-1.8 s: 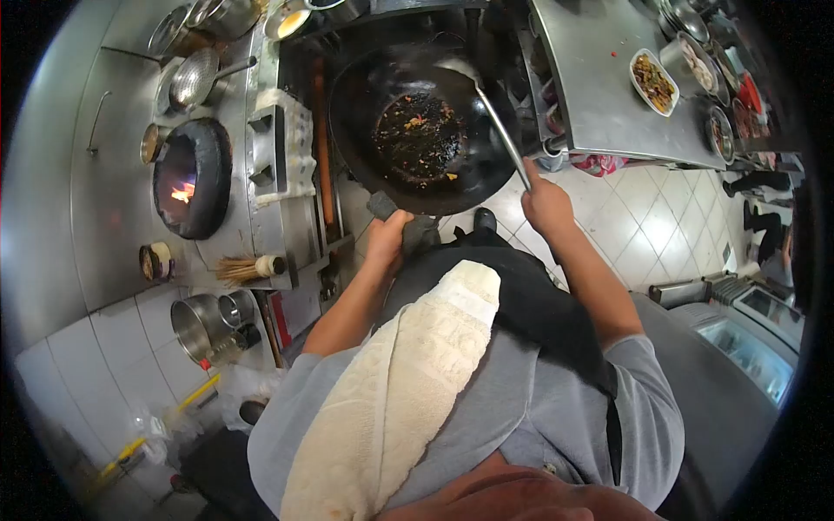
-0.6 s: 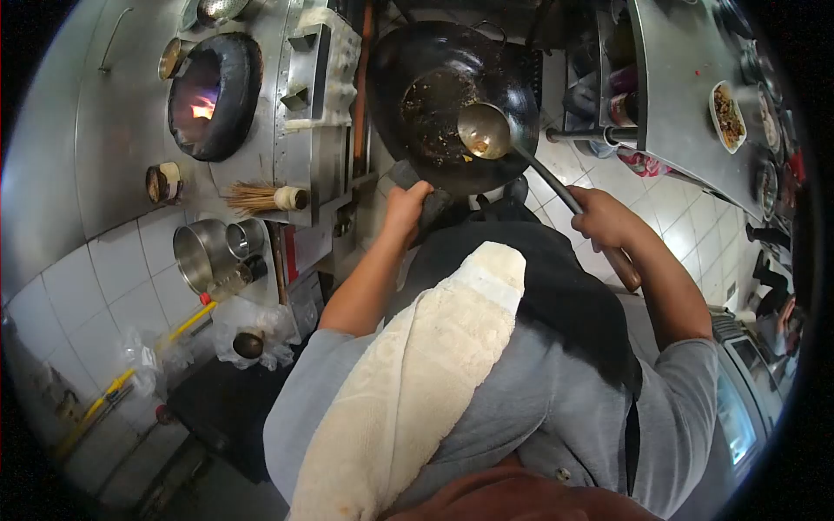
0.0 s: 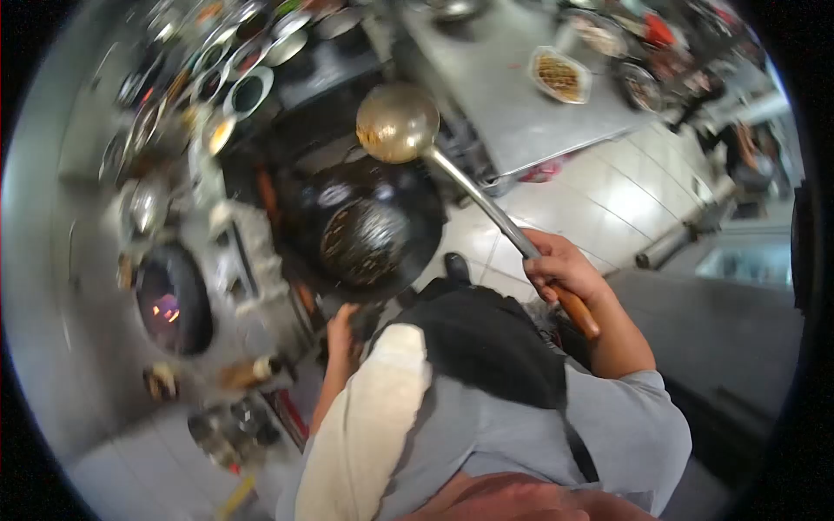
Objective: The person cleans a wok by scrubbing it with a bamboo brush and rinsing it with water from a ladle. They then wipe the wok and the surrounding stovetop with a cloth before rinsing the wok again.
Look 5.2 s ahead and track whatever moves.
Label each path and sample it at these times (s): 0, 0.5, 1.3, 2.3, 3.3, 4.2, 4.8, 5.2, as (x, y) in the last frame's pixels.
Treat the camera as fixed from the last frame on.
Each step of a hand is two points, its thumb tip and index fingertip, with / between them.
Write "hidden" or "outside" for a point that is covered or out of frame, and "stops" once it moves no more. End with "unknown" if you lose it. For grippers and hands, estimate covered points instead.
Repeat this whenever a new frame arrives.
black wok: (362, 229) (361, 226) (366, 220) (188, 297) (138, 302) (130, 294) (130, 294) (141, 302)
steel ladle with wooden handle: (459, 180) (596, 123) (609, 116) (211, 225) (116, 261) (117, 209) (115, 204) (117, 213)
dark grey cloth: (360, 318) (352, 313) (362, 311) (267, 369) (174, 295) (191, 293) (173, 282) (175, 276)
left hand: (356, 306)/(359, 302) (349, 303)/(355, 301) (356, 297)/(364, 300) (246, 368)/(252, 361) (164, 301)/(169, 294) (181, 295)/(194, 294) (164, 295)/(171, 284) (165, 292)/(173, 288)
right hand: (533, 263)/(512, 231) (597, 200)/(609, 166) (607, 206)/(620, 172) (311, 248)/(302, 241) (130, 254)/(130, 252) (120, 211)/(122, 208) (125, 199)/(129, 194) (113, 204)/(115, 204)

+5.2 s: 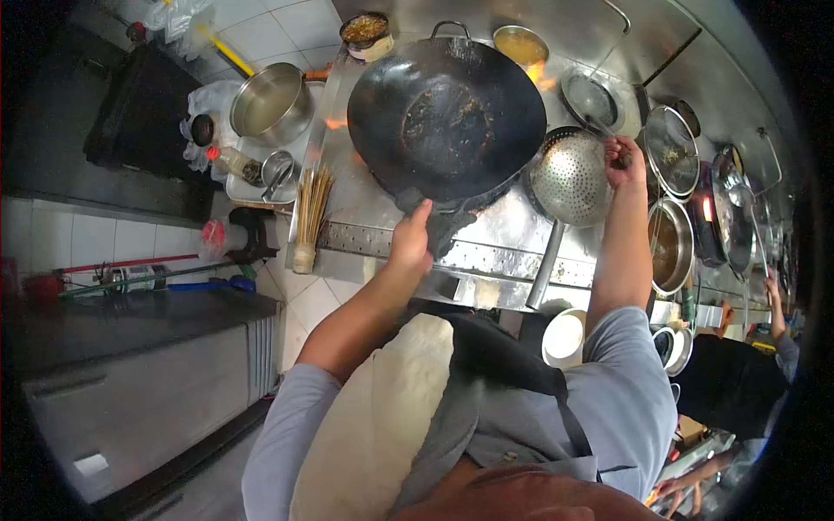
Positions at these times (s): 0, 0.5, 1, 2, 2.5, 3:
steel ladle with wooden handle: (602, 128) (611, 189) (529, 208) (619, 120) (602, 116) (573, 36)
dark grey cloth: (440, 224) (431, 220) (426, 234) (368, 284) (337, 316) (346, 294)
left hand: (426, 199)/(433, 200) (429, 197)/(443, 200) (427, 201)/(443, 204) (361, 277)/(369, 273) (340, 307)/(337, 303) (348, 286)/(348, 280)
right hand: (617, 131)/(616, 134) (632, 244)/(632, 247) (527, 317)/(545, 277) (638, 147)/(638, 151) (614, 112)/(612, 115) (587, 49)/(587, 57)

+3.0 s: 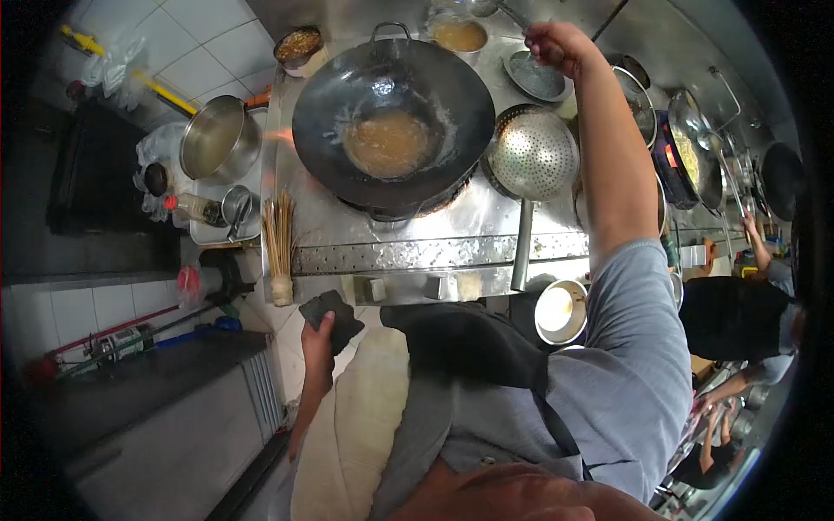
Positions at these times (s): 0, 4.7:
steel ladle with wooden handle: (511, 16) (557, 92)
dark grey cloth: (332, 318) (335, 357)
left hand: (332, 310)/(330, 303) (343, 355)/(333, 351)
right hand: (527, 26)/(528, 34) (572, 85)/(571, 91)

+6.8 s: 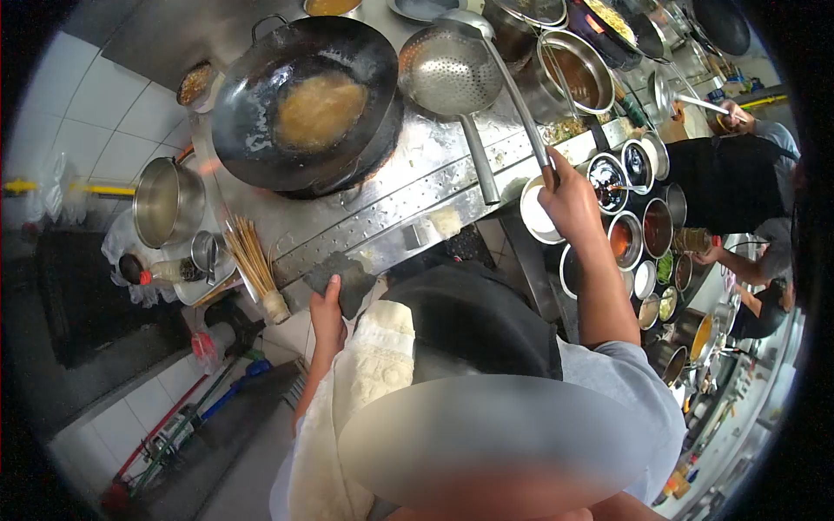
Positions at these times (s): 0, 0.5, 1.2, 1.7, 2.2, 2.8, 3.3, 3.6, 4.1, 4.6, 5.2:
steel ladle with wooden handle: (511, 89) (461, 13) (441, 2) (429, 49) (391, 96) (256, 112) (310, 169) (296, 179) (238, 199) (257, 165) (240, 179)
dark grey cloth: (341, 280) (333, 295) (341, 286) (344, 200) (331, 278) (310, 337) (323, 285) stops
bamboo wok brush: (255, 268) (255, 268) (255, 268) (255, 268) (255, 268) (255, 268) (255, 268) (251, 262) (209, 181) (390, 31) (301, 76)
left hand: (336, 273)/(338, 273) (328, 292)/(319, 282) (317, 288)/(319, 281) (312, 199)/(326, 190) (309, 283)/(313, 272) (297, 350)/(295, 334) (305, 293)/(285, 285) (276, 295)/(250, 289) (233, 262)/(201, 231) (250, 250)/(239, 224) (218, 248)/(214, 220)
right hand: (550, 182)/(553, 147) (472, 44)/(478, 40) outside/(469, 1) (537, 83)/(518, 85) (494, 183)/(472, 143) (332, 168)/(318, 127) (353, 219)/(355, 192) (341, 224)/(340, 209) (261, 251)/(253, 160) (394, 98)/(396, 80) (322, 68)/(324, 64)

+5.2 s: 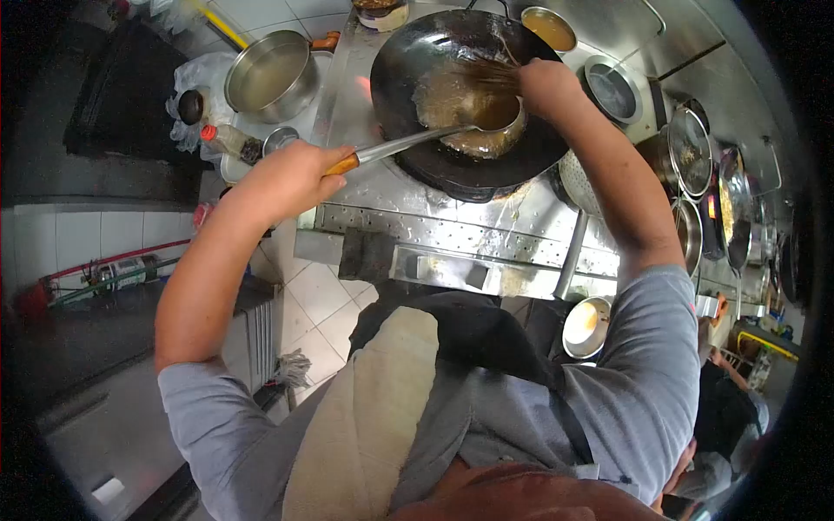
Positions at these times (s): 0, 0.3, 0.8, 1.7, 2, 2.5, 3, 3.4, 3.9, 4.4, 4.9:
steel ladle with wooden handle: (417, 139) (412, 136) (415, 142) (430, 148) (433, 145) (433, 118) (444, 132) (395, 97) (370, 142) (244, 76) (261, 74)
bamboo wok brush: (498, 78) (495, 81) (509, 110) (516, 108) (521, 103) (514, 111) (558, 93) (518, 105) (546, 40) (476, 139) (453, 115)
left hand: (339, 180)/(352, 149) (341, 176)/(352, 150) (340, 187)/(353, 155) (328, 194)/(349, 160) (323, 188)/(355, 153) (350, 140)/(348, 123) (388, 252)/(372, 248) (388, 251)/(374, 247) (308, 248)/(297, 245) (259, 136)/(257, 135) (274, 125)/(269, 130)
right hand: (529, 94)/(530, 91) (533, 90)/(534, 87) (560, 113)/(561, 113) (557, 117)/(556, 116) (568, 112)/(567, 104) (561, 124)/(560, 119) (593, 147)/(590, 107) (554, 167)/(555, 121) (587, 105)/(587, 56) (504, 182)/(509, 141) (473, 144)/(484, 133)

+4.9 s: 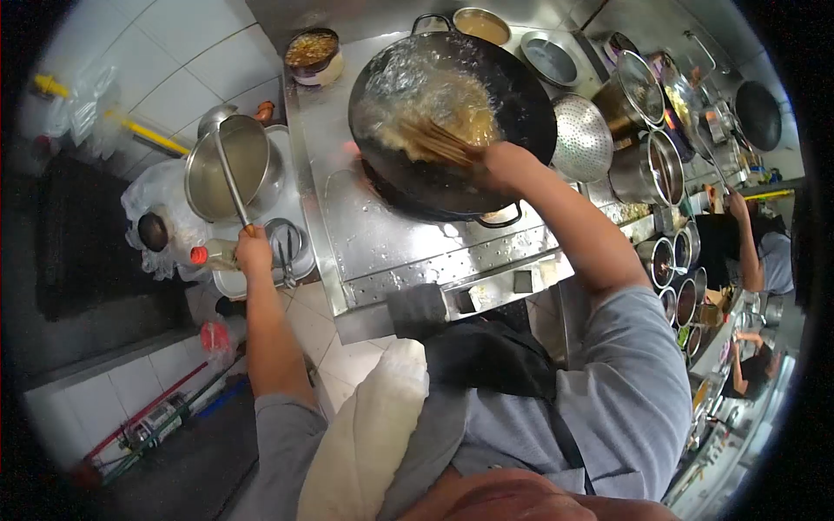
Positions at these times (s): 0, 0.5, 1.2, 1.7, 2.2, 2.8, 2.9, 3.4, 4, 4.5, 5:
steel ladle with wooden handle: (227, 172) (237, 165) (249, 175) stops
dark grey cloth: (417, 309) (417, 309) (416, 307) (462, 306) (500, 243) (488, 238) stops
bamboo wok brush: (446, 146) (462, 141) (505, 139) (495, 170) (439, 136) (524, 109) (534, 140) (499, 181) (538, 91) (462, 149) (442, 136)
left hand: (259, 222)/(254, 228) (261, 234)/(252, 238) (417, 312)/(394, 311) (465, 314)/(456, 297) (497, 232)/(499, 228) (472, 214)/(479, 207) (468, 213)/(475, 206) (469, 212)/(478, 210) (460, 222)/(468, 209) (470, 202)/(477, 198) (481, 208)/(484, 206)
right hand: (482, 168)/(484, 153) (492, 166)/(490, 166) (537, 144)/(532, 132) (544, 168)/(518, 155) (482, 137)/(469, 122) (561, 111)/(560, 109) (571, 143)/(571, 142) (552, 183)/(520, 163) (582, 107)/(580, 97) (503, 157)/(502, 144) (483, 147)/(481, 138)

